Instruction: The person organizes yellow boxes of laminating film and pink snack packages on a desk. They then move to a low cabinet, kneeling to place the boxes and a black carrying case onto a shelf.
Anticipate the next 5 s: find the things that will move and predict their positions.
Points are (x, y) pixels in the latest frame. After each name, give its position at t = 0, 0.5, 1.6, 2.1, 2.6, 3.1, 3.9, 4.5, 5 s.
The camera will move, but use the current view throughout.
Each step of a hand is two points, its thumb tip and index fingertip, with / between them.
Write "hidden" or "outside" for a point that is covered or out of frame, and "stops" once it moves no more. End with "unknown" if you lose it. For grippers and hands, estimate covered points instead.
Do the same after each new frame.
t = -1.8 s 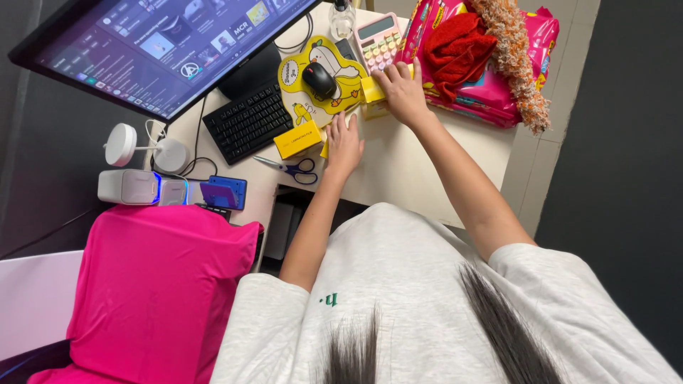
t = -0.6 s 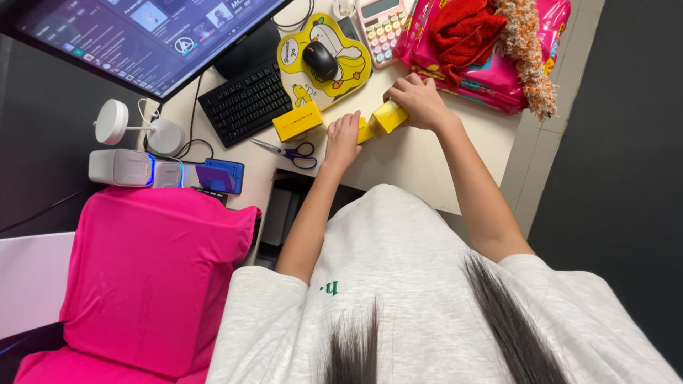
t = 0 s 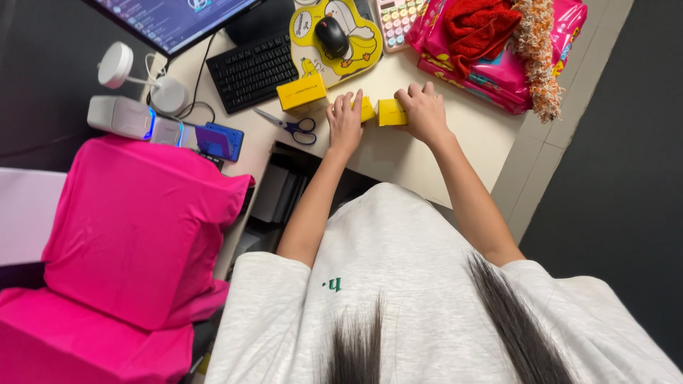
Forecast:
yellow laminating film box: (396, 112) (406, 167) outside outside outside (227, 362) (218, 338) (208, 347) (202, 342)
left hand: (362, 127)/(359, 90) (386, 176)/(377, 139) (311, 359)/(292, 364) outside outside (243, 346)/(239, 355) (229, 331)/(223, 343) (226, 334)/(223, 346) (226, 326)/(219, 336)
right hand: (397, 130)/(398, 100) (406, 174)/(403, 147) (305, 363)/(280, 363) outside outside/(221, 383) (237, 341)/(224, 337) (239, 326)/(223, 319) (229, 336)/(215, 335) (224, 334)/(215, 331)

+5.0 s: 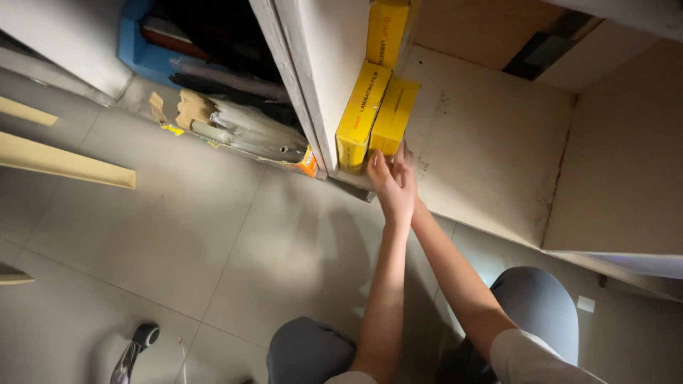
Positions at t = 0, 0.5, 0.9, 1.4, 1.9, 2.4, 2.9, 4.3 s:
yellow laminating film box: (394, 115) (404, 81) (420, 51) (433, 24) (429, 17) (427, 25) (408, 36) hidden
left hand: (404, 166)/(376, 150) (417, 132)/(398, 116) (427, 99)/(420, 92) (424, 71)/(415, 57) (419, 64)/(414, 47) (414, 87)/(404, 71) (419, 120)/(405, 89) unknown
right hand: (378, 159)/(389, 140) (393, 129)/(397, 114) (417, 107)/(420, 93) (422, 73)/(426, 58) (414, 67)/(424, 50) (406, 90)/(416, 72) (386, 124)/(390, 104) unknown

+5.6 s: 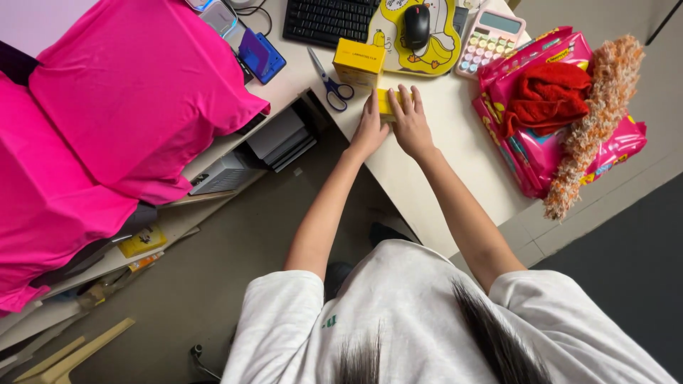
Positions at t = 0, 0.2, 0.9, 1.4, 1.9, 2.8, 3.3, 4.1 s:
small yellow laminating film box: (387, 105) (386, 107) (348, 145) (298, 203) (195, 316) (125, 312) (148, 272) (154, 272)
yellow laminating film box: (359, 62) (359, 62) (355, 61) (371, 146) (244, 257) (154, 271) (164, 239) (159, 235)
left hand: (388, 125)/(372, 87) (387, 123)/(375, 86) (351, 152)/(338, 132) (311, 192)/(293, 181) (230, 283)/(208, 279) (166, 291)/(146, 293) (168, 259)/(153, 263) (175, 258)/(160, 264)
right hand: (393, 123)/(391, 91) (400, 124)/(389, 92) (361, 76)/(343, 47) (374, 157)/(365, 130) (255, 264)/(227, 251) (171, 264)/(144, 262) (173, 231)/(157, 230) (177, 242)/(168, 223)

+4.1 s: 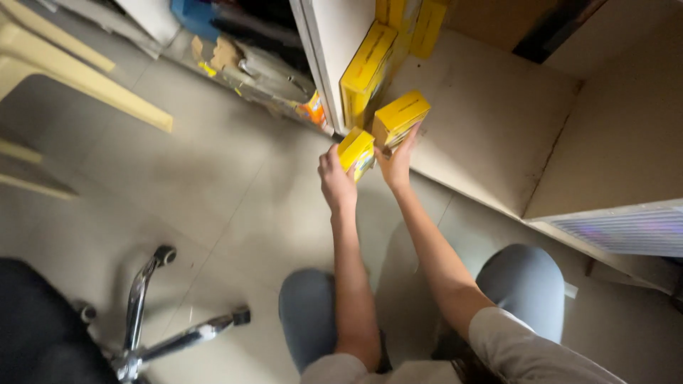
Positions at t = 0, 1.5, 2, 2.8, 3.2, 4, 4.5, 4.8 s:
small yellow laminating film box: (356, 154) (391, 114) (397, 103) (402, 96) stops
yellow laminating film box: (400, 118) (424, 45) (438, 26) stops
left hand: (357, 166)/(338, 145) (395, 128)/(374, 109) (406, 119)/(378, 107) (406, 118)/(386, 102) (411, 120)/(398, 104) (403, 119)/(397, 110) stops
right hand: (374, 150)/(420, 122) (413, 93)/(423, 87) (424, 93)/(428, 76) (407, 114)/(424, 87) (415, 112)/(412, 90) (416, 95)/(415, 85) (417, 95)/(416, 84) (421, 94)/(419, 86)

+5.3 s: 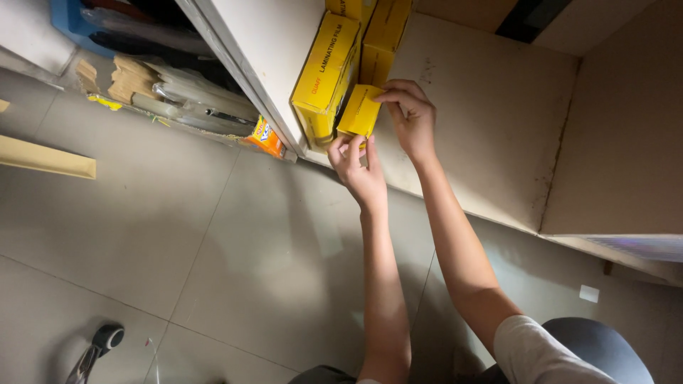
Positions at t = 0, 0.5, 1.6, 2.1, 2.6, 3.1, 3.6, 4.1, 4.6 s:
small yellow laminating film box: (361, 112) (357, 109) (360, 115) (365, 87) (368, 90) (359, 93) stops
yellow laminating film box: (384, 37) (384, 37) (384, 37) (384, 37) (384, 37) (390, 14) stops
left hand: (372, 137)/(365, 133) (364, 134)/(359, 131) (369, 143)/(365, 135) (376, 143)/(364, 112) (382, 121)/(380, 99) (379, 67)/(382, 40) (382, 60)/(385, 36) (381, 61)/(390, 40) (377, 62)/(386, 36)
right hand: (389, 102)/(379, 97) (381, 98)/(373, 92) (364, 140)/(360, 125) (368, 115)/(370, 85) (402, 73)/(397, 49) (392, 51)/(389, 33) (393, 48)/(392, 29) (391, 52)/(393, 30) (392, 64)/(390, 25)

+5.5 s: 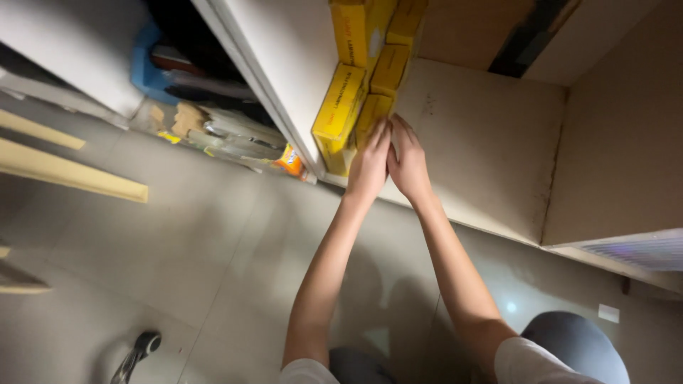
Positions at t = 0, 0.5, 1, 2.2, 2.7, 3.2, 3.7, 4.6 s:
left hand: (380, 147)/(385, 121) (372, 200)/(369, 161) unknown
right hand: (389, 144)/(393, 117) (377, 200)/(376, 155) unknown

